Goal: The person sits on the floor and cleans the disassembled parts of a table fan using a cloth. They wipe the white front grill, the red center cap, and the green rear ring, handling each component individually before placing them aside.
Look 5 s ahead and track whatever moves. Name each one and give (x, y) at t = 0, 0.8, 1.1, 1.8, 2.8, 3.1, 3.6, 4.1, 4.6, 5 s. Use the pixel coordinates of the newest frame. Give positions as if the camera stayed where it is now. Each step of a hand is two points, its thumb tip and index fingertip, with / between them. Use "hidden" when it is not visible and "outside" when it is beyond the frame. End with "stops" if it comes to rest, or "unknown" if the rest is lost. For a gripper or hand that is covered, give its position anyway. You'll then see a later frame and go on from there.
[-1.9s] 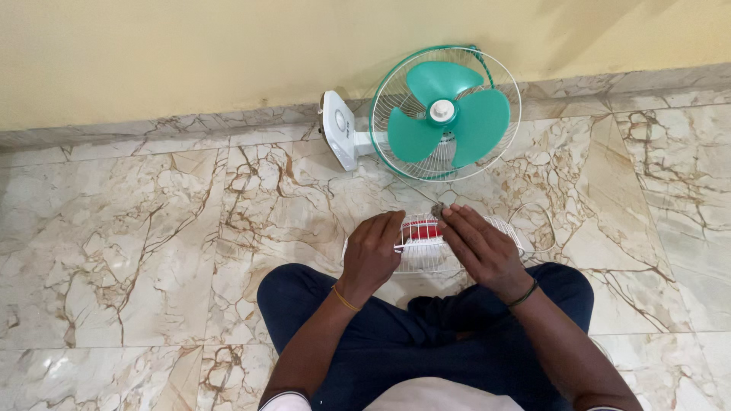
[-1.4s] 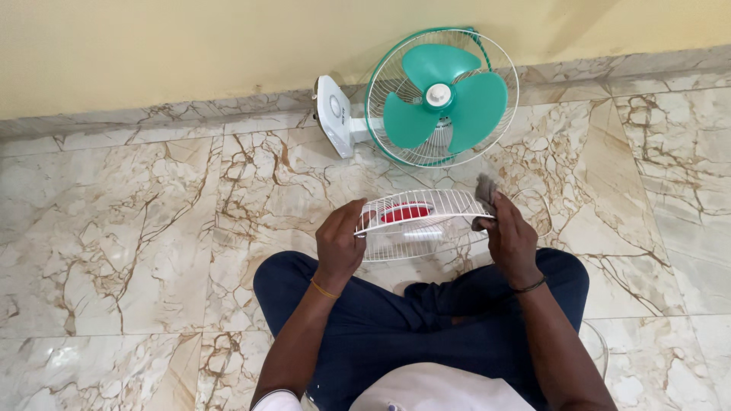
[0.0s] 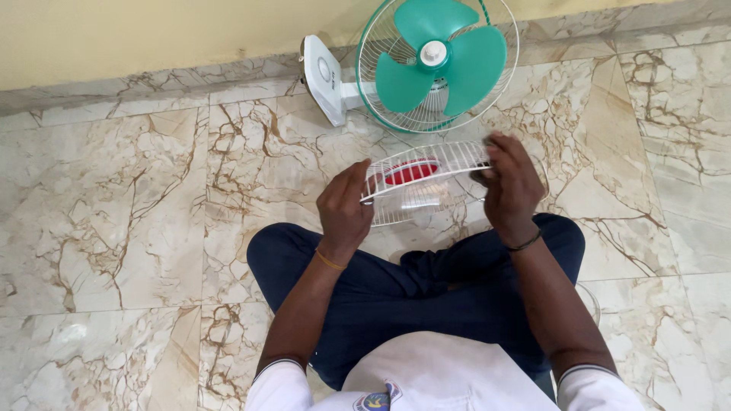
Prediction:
white front grill with red cap: (420, 182) (414, 185) (412, 179) (419, 174) (417, 169) (419, 160) (426, 156) (428, 177) (428, 167) (424, 167)
gray cleaning cloth: (485, 160) (461, 165) (446, 162) (516, 164) (506, 173) (518, 157) (527, 154) (478, 147) (503, 139) (508, 164)
left hand: (374, 173)/(366, 158) (382, 178)/(375, 162) (382, 178)/(375, 161) (336, 187)/(333, 171) (336, 180)/(329, 164) (334, 176)/(331, 155) (339, 171)/(333, 153) (375, 174)/(377, 144) (379, 166)/(376, 147) (354, 165)/(354, 145)
right hand: (480, 159)/(488, 146) (447, 173)/(457, 166) (453, 167)/(457, 156) (518, 167)/(521, 163) (509, 169)/(512, 175) (521, 155)/(525, 149) (533, 149)/(535, 145) (483, 156)/(485, 151) (517, 149)/(519, 138) (514, 152)/(518, 141)

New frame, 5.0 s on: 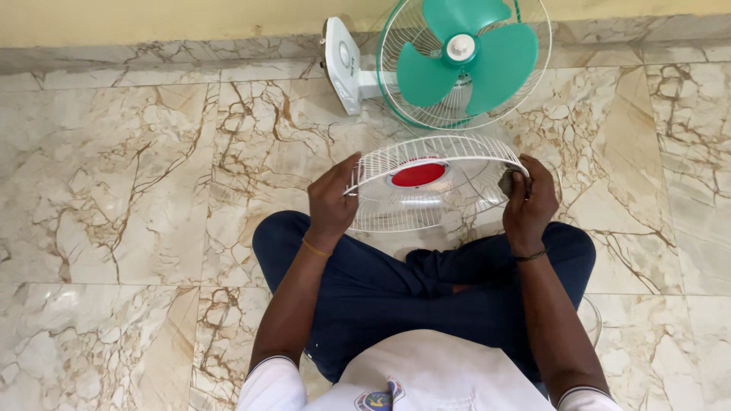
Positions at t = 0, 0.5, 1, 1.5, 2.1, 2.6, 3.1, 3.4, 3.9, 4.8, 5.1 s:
white front grill with red cap: (426, 179) (429, 197) (420, 185) (425, 194) (423, 200) (410, 192) (422, 199) (421, 191) (419, 192) (425, 182) (417, 183)
gray cleaning cloth: (509, 182) (479, 188) (503, 178) (499, 167) (474, 175) (488, 177) (496, 173) (501, 170) (461, 182) (509, 177) (505, 177)
left hand: (356, 173)/(358, 153) (388, 186)/(387, 168) (349, 179)/(351, 159) (382, 185)/(373, 152) (385, 187)/(385, 172) (353, 180)/(351, 167) (399, 188)/(397, 172) (374, 178)/(369, 165) (380, 182)/(374, 167) (369, 179)/(366, 163) (363, 178)/(360, 161)
right hand: (517, 170)/(521, 160) (476, 182)/(478, 177) (513, 172)/(515, 161) (491, 170)/(493, 163) (481, 183)/(482, 173) (491, 186)/(498, 171) (440, 199)/(454, 179) (509, 192)/(506, 175) (459, 210)/(450, 195) (512, 174)/(520, 162) (499, 177)/(511, 160)

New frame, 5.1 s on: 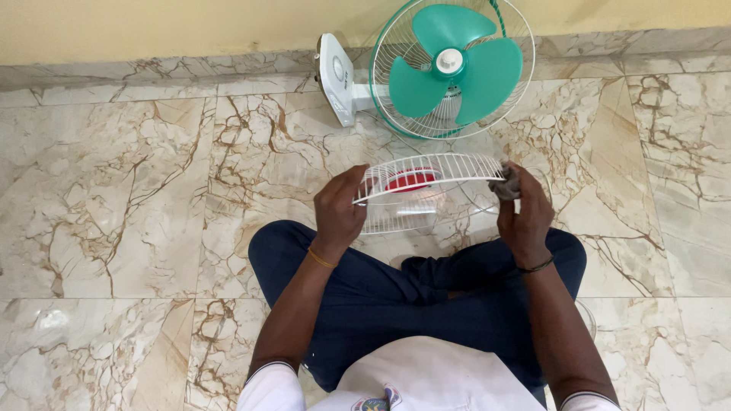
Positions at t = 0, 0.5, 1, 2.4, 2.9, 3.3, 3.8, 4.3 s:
white front grill with red cap: (420, 187) (427, 190) (433, 172) (423, 176) (431, 196) (423, 173) (431, 195) (428, 173)
gray cleaning cloth: (506, 183) (488, 187) (532, 170) (518, 183) (456, 198) (516, 182) (471, 194) (523, 184)
left hand: (368, 181)/(366, 164) (381, 186)/(378, 169) (352, 169)/(355, 152) (351, 173)/(355, 159) (389, 191)/(394, 174) (347, 177)/(349, 161) (385, 188)/(390, 171) (344, 182)/(344, 164)
right hand: (500, 183)/(511, 166) (494, 188)/(488, 181) (535, 162)/(547, 148) (523, 179)/(527, 168) (454, 193)/(451, 184) (519, 177)/(528, 166) (470, 185)/(469, 177) (527, 176)/(538, 167)

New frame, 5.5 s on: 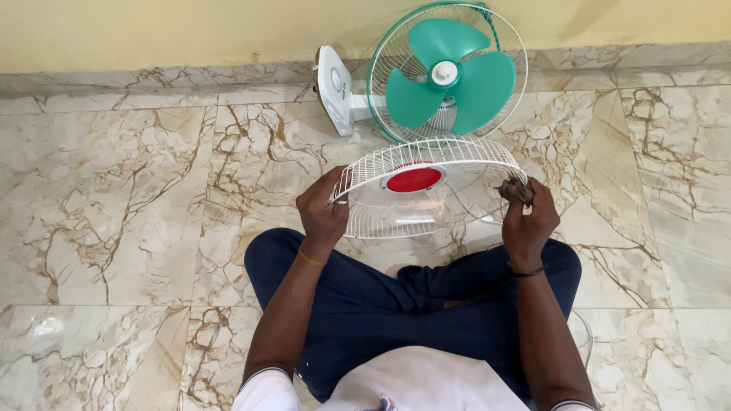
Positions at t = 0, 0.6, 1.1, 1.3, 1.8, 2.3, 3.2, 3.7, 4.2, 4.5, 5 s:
white front grill with red cap: (421, 184) (425, 195) (426, 189) (429, 199) (426, 210) (423, 194) (412, 182) (328, 134) (250, 167) (264, 170) (285, 181)
gray cleaning cloth: (516, 191) (497, 189) (525, 196) (518, 189) (475, 199) (519, 198) (496, 206) (417, 236) (395, 229) stops
green plastic ring: (434, 75) (434, 75) (434, 75) (434, 75) (434, 75) (434, 75) (434, 75) (434, 75) (434, 75) (432, 57) (423, 72)
left hand: (346, 182)/(345, 167) (376, 189)/(372, 178) (349, 193)/(343, 178) (369, 196)/(359, 169) (399, 195)/(400, 180) (340, 197)/(343, 179) (322, 192)/(319, 180) (265, 180)/(285, 173) (294, 152)/(312, 151) (299, 149)/(315, 150) (306, 148)/(319, 149)
right hand: (516, 185)/(525, 179) (495, 180)/(498, 173) (524, 187)/(530, 183) (513, 185)/(517, 180) (475, 194)/(477, 191) (518, 187)/(523, 184) (497, 201)/(500, 205) (419, 242)/(417, 235) (418, 228)/(414, 214) (413, 159)/(414, 142) (392, 152)/(397, 146)

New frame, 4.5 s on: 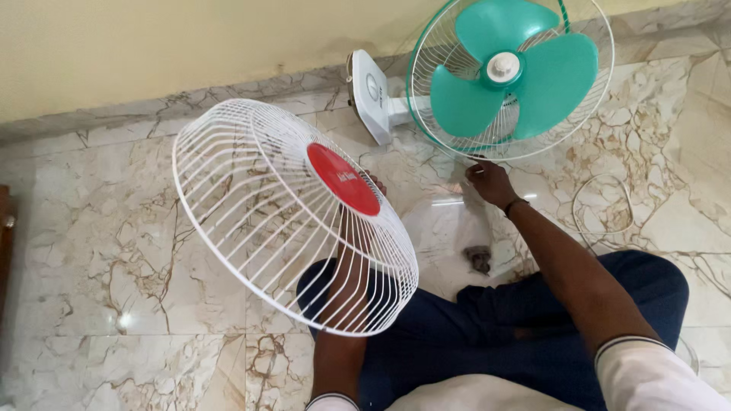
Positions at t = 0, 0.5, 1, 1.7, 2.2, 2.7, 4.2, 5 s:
white front grill with red cap: (311, 205) (332, 212) (329, 208) (345, 200) (411, 188) (510, 230) (644, 222) (645, 220)
green plastic ring: (488, 71) (479, 91) (480, 94) (613, 136) (583, 172) (593, 188) stops
table fan with green blades: (484, 78) (484, 78) (484, 78) (484, 78) (484, 78) (484, 78) (468, 110) (464, 111)
left hand: (344, 180)/(361, 179) (351, 176)/(364, 176) (354, 181)/(364, 181) (354, 186)/(366, 189) (364, 195)/(378, 203) (420, 210)/(426, 218) (367, 135)/(352, 132) (363, 137)/(350, 135)
right hand: (465, 175)/(465, 156) (442, 171)/(447, 163) (457, 184)/(463, 180) (614, 186)/(605, 194) (591, 210)/(597, 220) (635, 276)/(581, 239) (721, 312)/(666, 266) (722, 307)/(666, 267)

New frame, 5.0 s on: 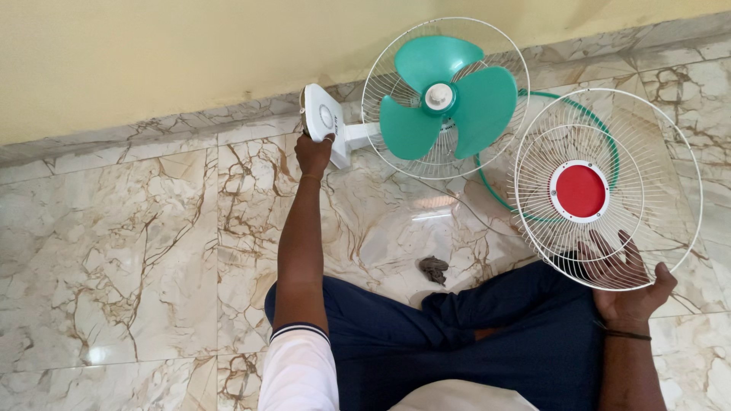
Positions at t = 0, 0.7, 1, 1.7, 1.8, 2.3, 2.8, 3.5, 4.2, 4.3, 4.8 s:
white front grill with red cap: (591, 190) (589, 188) (589, 188) (643, 209) (641, 217) (636, 220) stops
table fan with green blades: (425, 104) (400, 164) (400, 174) (396, 175) (396, 175) (396, 178) (398, 183) (402, 180) (401, 162) stops
left hand: (333, 136)/(322, 135) (312, 163)/(302, 159) (310, 168)/(299, 165) (309, 189)/(299, 188) (309, 189)/(300, 189) (309, 187)/(297, 185) (309, 188)/(294, 185) (316, 194)/(303, 191) stops
right hand: (664, 262)/(618, 232) (662, 258)/(620, 230) (660, 257)/(618, 229) (680, 255)/(656, 231) (677, 260)/(644, 238) (662, 262)/(636, 271) (566, 219)/(556, 219) (460, 220)/(456, 209) (488, 185)/(482, 199) (487, 184)/(482, 198) (480, 175)/(481, 192)

